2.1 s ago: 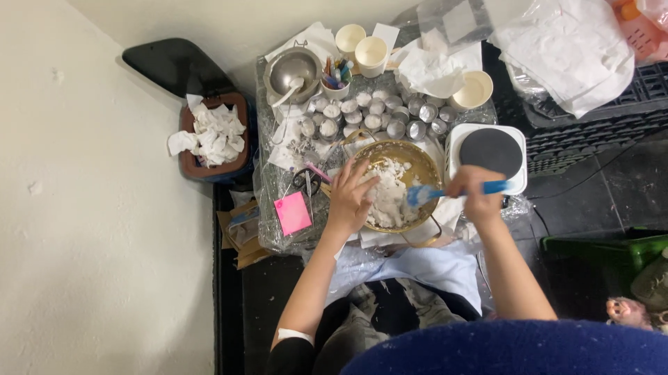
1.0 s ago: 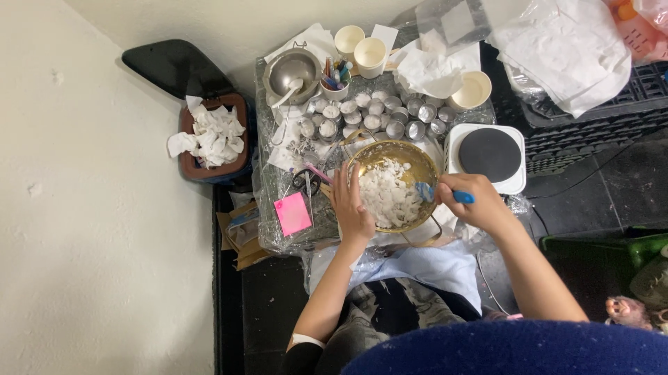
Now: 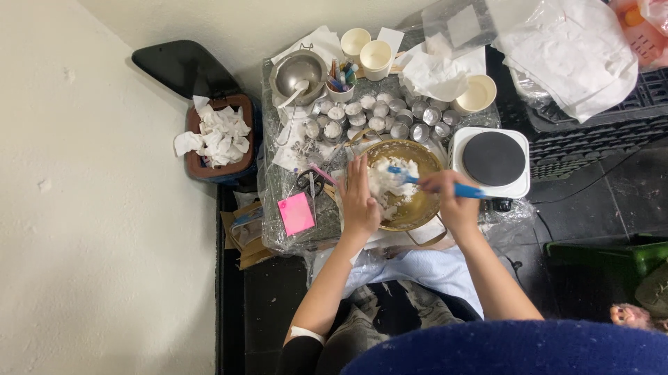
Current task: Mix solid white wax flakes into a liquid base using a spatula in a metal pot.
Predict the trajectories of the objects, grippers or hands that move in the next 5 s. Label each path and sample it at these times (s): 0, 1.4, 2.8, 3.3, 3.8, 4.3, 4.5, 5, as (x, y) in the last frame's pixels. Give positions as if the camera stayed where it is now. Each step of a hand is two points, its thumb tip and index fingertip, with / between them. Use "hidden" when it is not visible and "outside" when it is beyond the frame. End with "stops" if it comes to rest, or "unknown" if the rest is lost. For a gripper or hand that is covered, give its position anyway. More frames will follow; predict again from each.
blue spatula: (434, 183) (408, 176) (422, 196) (444, 182) (448, 165) (455, 180) (456, 192) (416, 192)
right hand: (440, 175)/(427, 188) (401, 162)/(401, 179) (421, 189)/(424, 203) (442, 168)/(438, 188) (440, 162)/(436, 175) (448, 166)/(447, 180) (452, 174)/(444, 194) (426, 174)/(416, 190)

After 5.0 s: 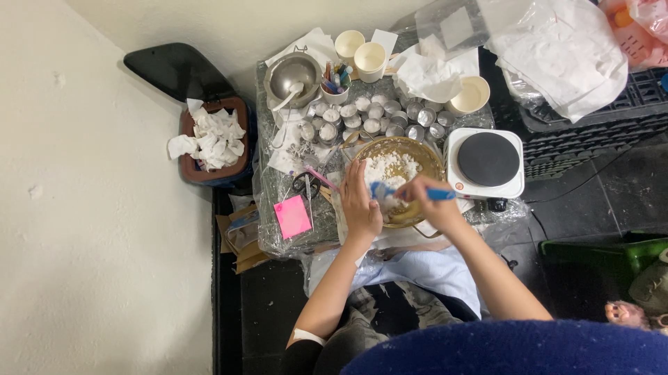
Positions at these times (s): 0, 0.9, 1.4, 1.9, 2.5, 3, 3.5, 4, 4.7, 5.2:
blue spatula: (412, 193) (425, 190) (452, 169) (442, 185) (442, 170) (447, 197) (447, 172) (417, 201) (416, 201) (426, 214)
left hand: (373, 199)/(362, 162) (375, 199)/(363, 163) (380, 200)/(363, 163) (388, 198)/(364, 162) (395, 197)/(364, 161) (392, 200)/(366, 160) (386, 199)/(366, 161) (383, 201)/(365, 161) (341, 180)/(356, 161) (335, 186)/(378, 176)
right hand: (423, 175)/(413, 191) (430, 179)/(426, 195) (441, 177)/(444, 169) (430, 185)/(433, 181) (430, 178)/(440, 173) (433, 190)/(438, 198) (448, 161)/(443, 172) (426, 185)/(425, 192) (420, 213)/(423, 203) (358, 216)/(351, 184)

